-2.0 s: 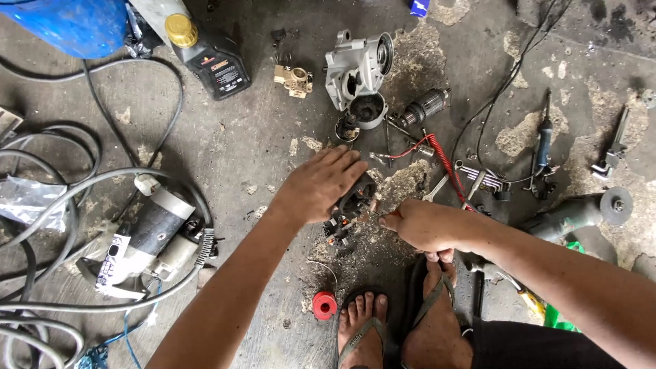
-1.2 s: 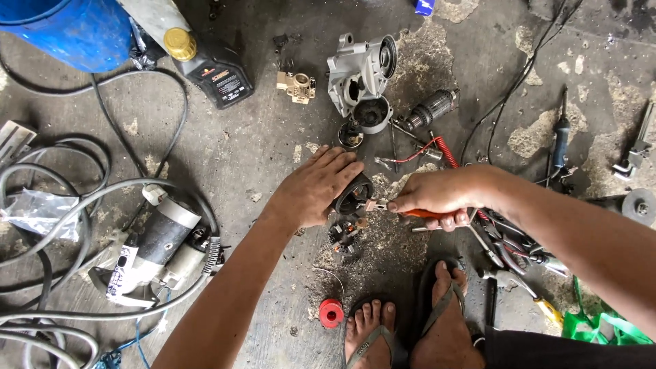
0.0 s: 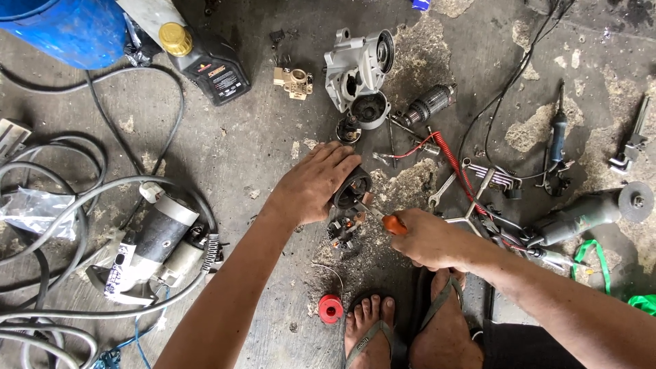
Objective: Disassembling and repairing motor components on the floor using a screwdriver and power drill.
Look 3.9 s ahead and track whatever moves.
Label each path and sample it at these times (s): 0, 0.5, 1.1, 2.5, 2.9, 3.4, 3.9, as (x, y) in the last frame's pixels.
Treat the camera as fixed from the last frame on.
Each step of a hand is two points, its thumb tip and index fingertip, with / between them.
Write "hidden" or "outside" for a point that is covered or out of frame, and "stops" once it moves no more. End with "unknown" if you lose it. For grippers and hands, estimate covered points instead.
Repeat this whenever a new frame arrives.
orange-handled needle-nose pliers: (391, 221) (395, 217) (400, 209) hidden (510, 279) stops
black cylindrical motor housing: (350, 186) (349, 185) (348, 183) (332, 178) stops
left hand: (326, 208)/(358, 164) (327, 208)/(358, 163) (326, 207)/(360, 162) (335, 320)/(312, 292) (313, 275)/(303, 267) (304, 242)/(307, 233) (360, 241)/(369, 234)
right hand: (403, 242)/(399, 238) (406, 240)/(403, 221) (417, 231)/(402, 214) (442, 255)/(442, 250) (415, 282)/(409, 267) (503, 218)/(503, 216) (548, 159)/(570, 143)

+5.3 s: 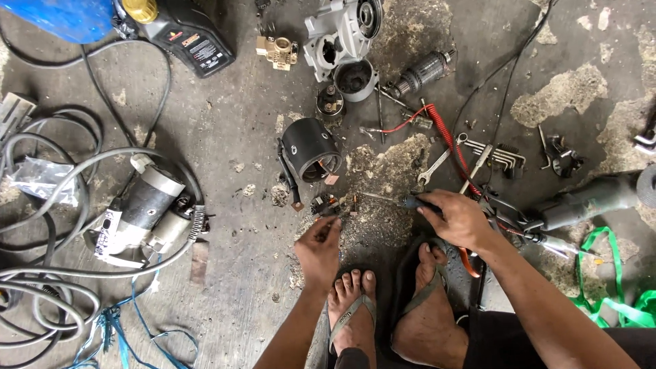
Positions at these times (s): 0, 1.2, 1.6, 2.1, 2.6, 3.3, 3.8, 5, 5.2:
red spool of solder wire: hidden (343, 250) (343, 251) hidden hidden (284, 250) stops
left hand: (339, 224)/(341, 221) (343, 214)/(343, 212) (341, 214)/(342, 211) (344, 213)/(344, 211) (342, 216)/(343, 214) (362, 222)/(355, 213) (358, 220)/(348, 213) (358, 218)/(350, 215) (363, 218)/(350, 216)

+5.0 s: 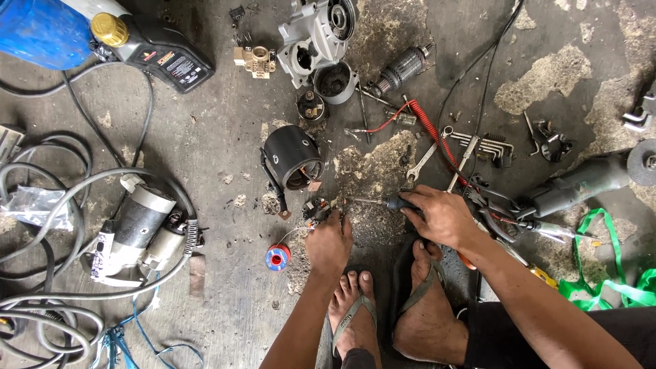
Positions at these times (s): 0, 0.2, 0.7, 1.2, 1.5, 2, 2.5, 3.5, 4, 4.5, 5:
blue-handled soldering iron: (398, 203) (397, 204) (398, 203) (398, 202) (401, 199) (408, 193) (413, 181) (375, 167) stops
left hand: (349, 220)/(341, 218) (354, 219)/(341, 218) (354, 223)/(342, 226) (354, 222)/(345, 231) (358, 225)/(343, 226) (352, 229)/(348, 222) (329, 225)/(328, 218) (315, 212)/(311, 202) stops
right hand: (405, 212)/(400, 198) (406, 211)/(400, 199) (406, 211)/(401, 199) (405, 211)/(399, 198) (408, 208)/(406, 197) (416, 201)/(413, 190) (424, 191)/(415, 180) (389, 172)/(377, 154) stops

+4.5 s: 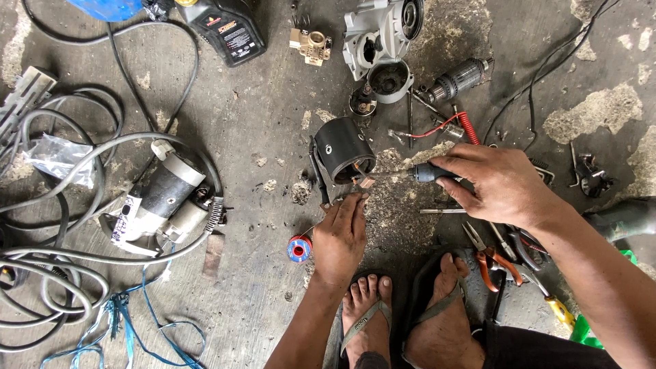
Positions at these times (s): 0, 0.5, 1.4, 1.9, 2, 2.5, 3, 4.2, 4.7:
red spool of solder wire: (299, 248) (299, 248) (312, 244) (308, 251) (306, 253) (317, 234) (318, 232) (319, 228) (318, 225)
left hand: (359, 206)/(359, 195) (362, 206)/(360, 195) (322, 233)/(314, 218) (327, 238)/(328, 238) (322, 235)/(319, 231) (331, 217)/(333, 212) (335, 215)/(337, 211) stops

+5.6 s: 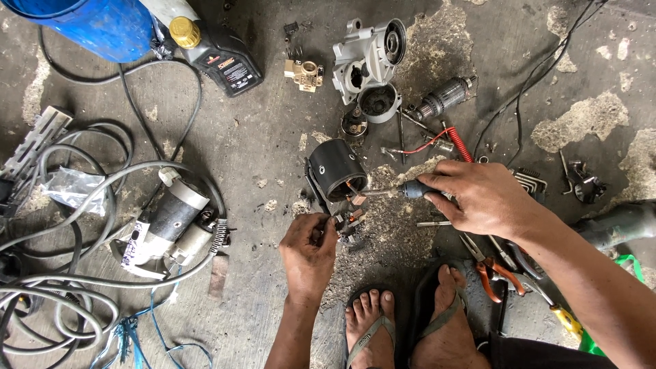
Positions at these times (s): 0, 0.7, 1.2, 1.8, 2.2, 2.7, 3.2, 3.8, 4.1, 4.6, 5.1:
orange-handled needle-nose pliers: (488, 266) (488, 266) (499, 271) (495, 284) (469, 284) (347, 302) (310, 274) (312, 236) (316, 227) stops
red spool of solder wire: (315, 238) (299, 252) (287, 263) (287, 263) (287, 263) (287, 263) (287, 263) hidden hidden hidden hidden
left hand: (328, 220)/(330, 221) (342, 285)/(339, 288) (474, 285)/(492, 262) (481, 284)/(493, 277) (460, 298)/(479, 272) (350, 315)/(349, 291) (317, 288)/(318, 275) (324, 247)/(319, 248) (326, 242)/(320, 243) (331, 236)/(319, 249) (329, 236)/(318, 251)

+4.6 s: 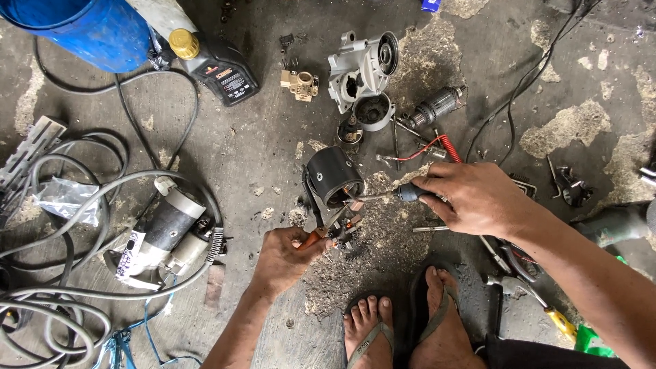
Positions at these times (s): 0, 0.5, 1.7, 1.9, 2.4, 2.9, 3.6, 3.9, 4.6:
orange-handled needle-nose pliers: (319, 234) (318, 235) (318, 234) (319, 234) (319, 232) (316, 233) (318, 233) (320, 235) (458, 303)
blue-handled soldering iron: (409, 193) (409, 193) (460, 196) (512, 140) (484, 99) (464, 112) stops
left hand: (331, 244)/(320, 257) (330, 243)/(318, 258) (329, 243)/(322, 255) (328, 242)/(323, 255) (328, 242)/(324, 254) (328, 243)/(325, 254) (329, 242)/(325, 254) (330, 246)/(326, 250) (298, 208)/(339, 159)
right hand: (425, 198)/(416, 187) (424, 195)/(415, 185) (475, 205)/(464, 195) (517, 149)/(507, 138) (478, 111)/(486, 109) (465, 133)/(479, 123) (488, 309)/(479, 284) (498, 324)/(489, 299) (443, 314)/(448, 292)

